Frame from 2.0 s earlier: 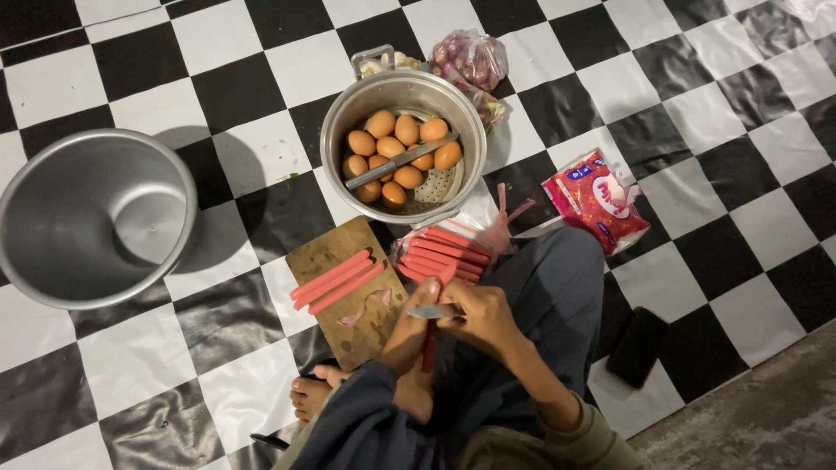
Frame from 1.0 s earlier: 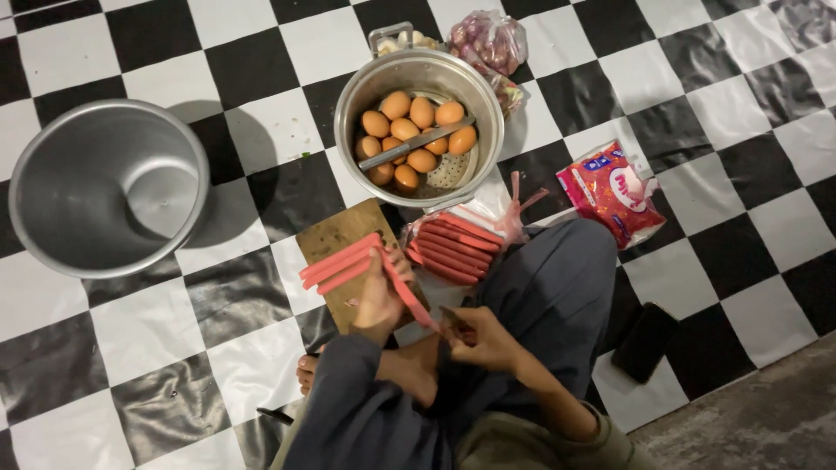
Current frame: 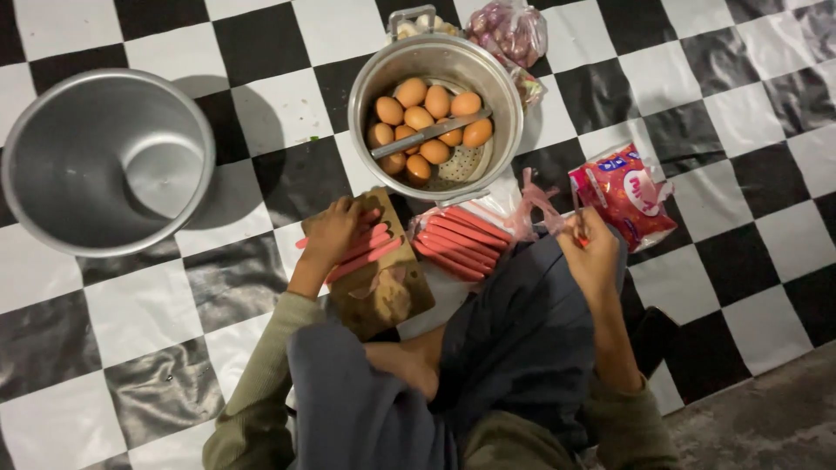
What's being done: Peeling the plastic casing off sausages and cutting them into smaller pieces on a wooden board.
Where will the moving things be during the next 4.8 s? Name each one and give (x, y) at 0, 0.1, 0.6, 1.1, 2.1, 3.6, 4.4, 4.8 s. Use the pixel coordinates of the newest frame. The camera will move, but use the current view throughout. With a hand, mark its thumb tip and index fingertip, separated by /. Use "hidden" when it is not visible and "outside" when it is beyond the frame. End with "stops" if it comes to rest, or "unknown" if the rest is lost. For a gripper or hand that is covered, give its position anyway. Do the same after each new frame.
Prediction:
knife with red handle: (580, 232) (576, 223) (517, 247) (539, 263) (535, 304) (521, 306) (530, 272) (540, 303)
pink sausage: hidden hidden hidden hidden (459, 266) (442, 291) (457, 290) (453, 288)
translucent pink plastic casing: (549, 215) (544, 212) (527, 217) hidden hidden hidden hidden hidden
left hand: (356, 224)/(357, 208) (361, 230)/(357, 210) (430, 241)/(440, 227) (438, 222)/(438, 217) (462, 273)/(475, 263) (458, 296)/(469, 281) (469, 299)/(478, 285) (462, 290)/(471, 287)
right hand: (564, 233)/(569, 228) (564, 223)/(571, 218) (504, 254)/(514, 257) (523, 260)/(532, 269) (531, 312)/(514, 274) (513, 312)/(492, 280) (526, 278)/(516, 248) (524, 307)/(512, 275)

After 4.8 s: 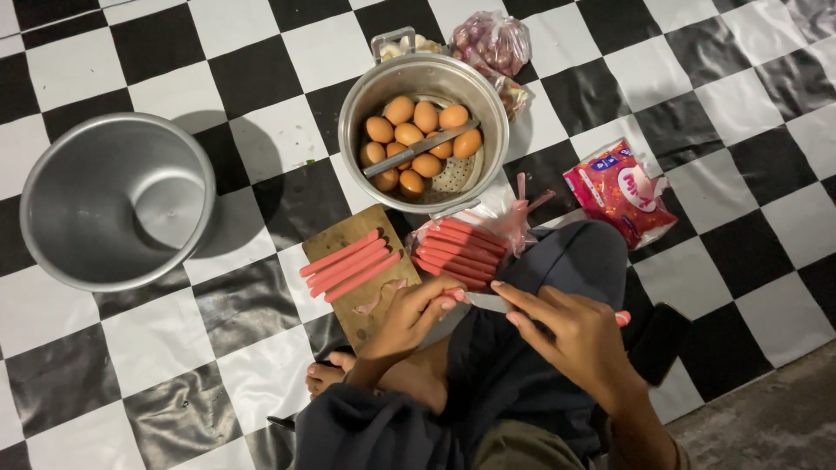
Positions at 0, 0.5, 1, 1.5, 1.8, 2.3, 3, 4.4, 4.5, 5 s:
knife with red handle: (529, 309) (529, 313) (525, 279) (535, 291) (516, 294) (499, 299) (515, 289) (504, 287) (497, 284) (482, 292)
pink sausage: (444, 299) (447, 305) (435, 313) (439, 289) (429, 300) (444, 295) (447, 297) (459, 297) (456, 294) (446, 300)
left hand: (453, 301)/(463, 297) (460, 311)/(466, 302) (483, 327)/(483, 314) (482, 291)/(482, 266) (474, 290)/(477, 266) (468, 296)/(469, 282) (472, 293)/(479, 272) (469, 306)/(471, 290) (466, 305)/(466, 288) (458, 299)/(452, 286)
right hand: (514, 314)/(499, 283) (516, 318)/(498, 289) (514, 284)/(510, 254) (507, 292)/(517, 268) (482, 291)/(485, 276) (472, 291)/(477, 286) (483, 283)/(481, 280) (478, 290)/(480, 296) (469, 293)/(471, 294) (462, 306)/(464, 304)

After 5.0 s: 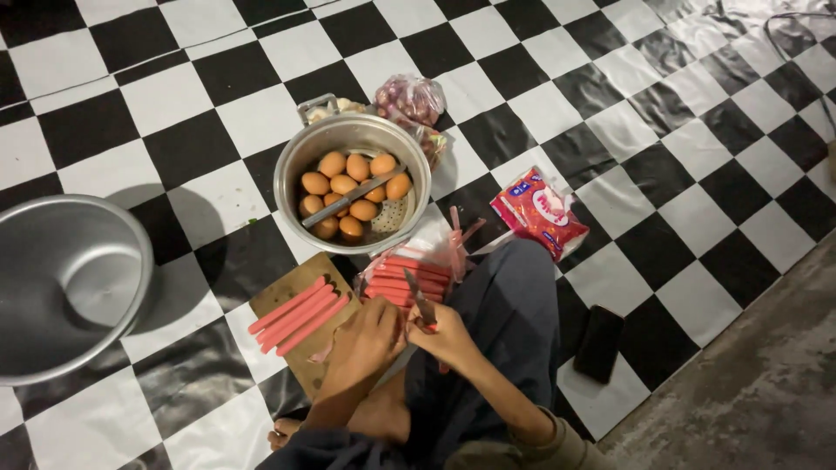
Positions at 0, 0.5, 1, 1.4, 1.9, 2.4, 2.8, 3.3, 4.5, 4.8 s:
knife with red handle: (426, 316) (429, 320) (435, 318) (440, 299) (424, 300) (417, 300) (414, 302) (415, 300) (426, 303) (422, 313)
pink sausage: (392, 329) (397, 336) (404, 333) (408, 312) (392, 308) (390, 302) (392, 302) (386, 300) (392, 330) (393, 327)
left hand: (401, 325)/(393, 313) (404, 335)/(399, 328) (402, 345)/(405, 332) (382, 323)/(382, 317) (393, 311)/(389, 305) (379, 304)/(373, 300) (384, 307)/(373, 308) (365, 301)/(356, 314) (392, 314)/(398, 303) (381, 310)/(384, 289)
right hand: (410, 332)/(410, 330) (409, 340)/(414, 339) (413, 336)/(418, 336) (419, 315)/(424, 308) (400, 307)/(399, 308) (398, 306)/(396, 307) (388, 305)/(401, 306) (397, 299)/(396, 305) (403, 308)/(401, 307) (395, 327)/(396, 320)

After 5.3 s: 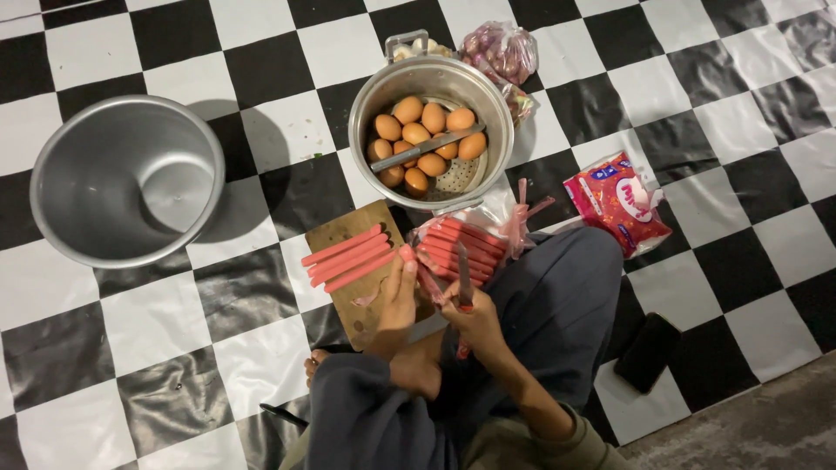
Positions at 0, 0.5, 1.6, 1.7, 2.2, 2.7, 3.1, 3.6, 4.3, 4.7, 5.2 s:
knife with red handle: (465, 300) (470, 310) (457, 311) (457, 311) (504, 286) (567, 262) (551, 261) (552, 259) (560, 257) (559, 256) (554, 265)
pink sausage: (422, 274) (414, 284) (308, 289) (295, 289) (329, 259) (334, 255) (340, 257) (352, 259) stops
translucent pink plastic casing: hidden (440, 306) (409, 299) (406, 300) (438, 277) (528, 239) (516, 241) (521, 237) hidden hidden hidden
left hand: (415, 263)/(418, 245) (392, 259)/(416, 242) (242, 273)/(263, 247) (230, 267)/(242, 249) (306, 228)/(286, 226) (299, 245)/(302, 258) (327, 260)/(319, 267) (312, 276)/(313, 266) (423, 266)/(425, 261) (426, 231)/(426, 227) (462, 252)/(475, 250)
right hand: (440, 307)/(443, 302) (444, 317)/(446, 314) (448, 319)/(448, 312) (447, 321)/(449, 313) (487, 291)/(494, 286) (551, 245)/(550, 236) (543, 243)/(539, 245) (546, 242)/(548, 245) (539, 246)/(543, 253) (534, 253)/(539, 256) (539, 279)/(537, 233)

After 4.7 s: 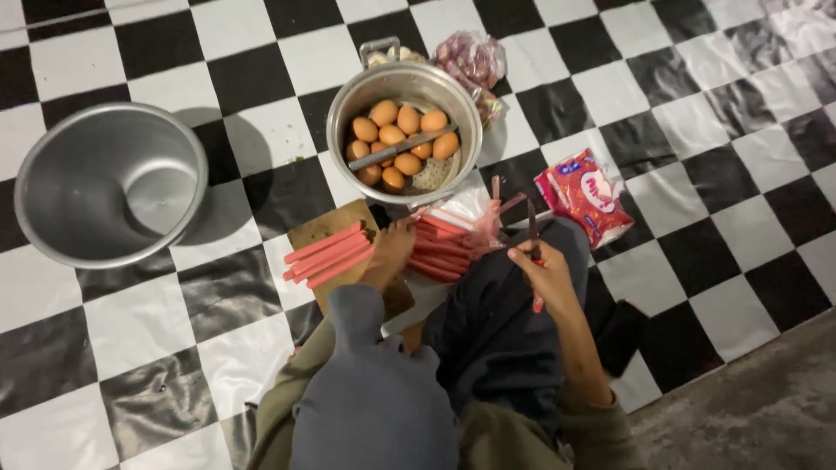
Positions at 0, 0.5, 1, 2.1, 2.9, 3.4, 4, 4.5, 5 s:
knife with red handle: (536, 255) (525, 260) (510, 318) (502, 290) (493, 294) (526, 274) (493, 282) (468, 285) (467, 291)
pink sausage: hidden (431, 244) (400, 285) (413, 287) (406, 293) (407, 297) (420, 300) (432, 288) (431, 285)
left hand: (409, 234)/(409, 230) (437, 249)/(449, 247) (448, 295)/(440, 271) (450, 291)/(440, 280) (445, 296)/(428, 289) (453, 311)/(447, 289) (452, 307)/(446, 298) (444, 296)/(433, 266) (442, 301)/(440, 292)
right hand: (511, 252)/(516, 255) (511, 274)/(509, 230) (499, 322)/(476, 285) (495, 297)/(475, 258) (478, 295)/(456, 263) (502, 282)/(491, 253) (462, 297)/(457, 293) (448, 289)/(444, 290) (450, 295)/(444, 297)

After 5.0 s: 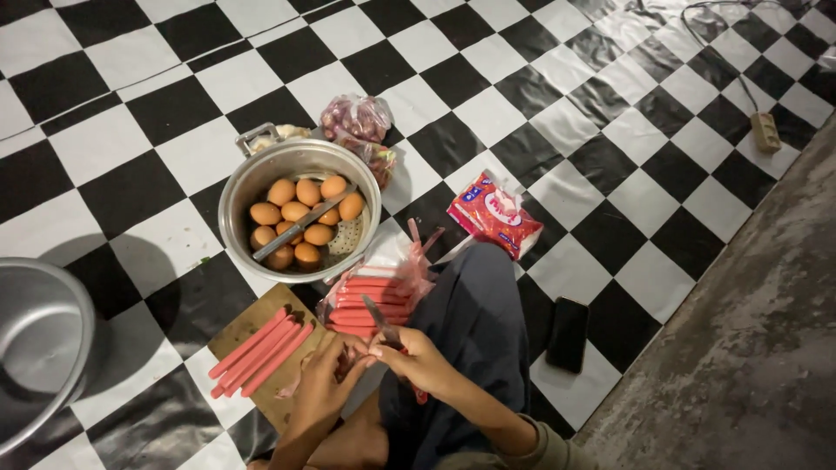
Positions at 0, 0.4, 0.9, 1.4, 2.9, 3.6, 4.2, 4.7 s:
knife with red handle: (393, 342) (391, 343) (379, 333) (402, 319) (355, 318) (397, 264) (366, 288) hidden
pink sausage: (355, 349) (355, 354) (354, 350) (357, 350) (339, 325) (364, 288) (357, 291) (270, 360)
translucent pink plastic casing: hidden hidden hidden hidden (309, 328) (320, 346) (157, 465) (187, 465)
left hand: (372, 361)/(366, 353) (368, 363)/(365, 354) (357, 351)/(350, 339) (353, 350)/(342, 342) (320, 330)/(321, 334) (298, 365)/(299, 367) outside outside
right hand: (377, 352)/(373, 356) (379, 356)/(378, 357) (367, 356)/(372, 349) (392, 318)/(392, 333) (334, 336)/(340, 317) (375, 269)/(376, 264) (346, 309)/(347, 290) (258, 399)/(243, 385)

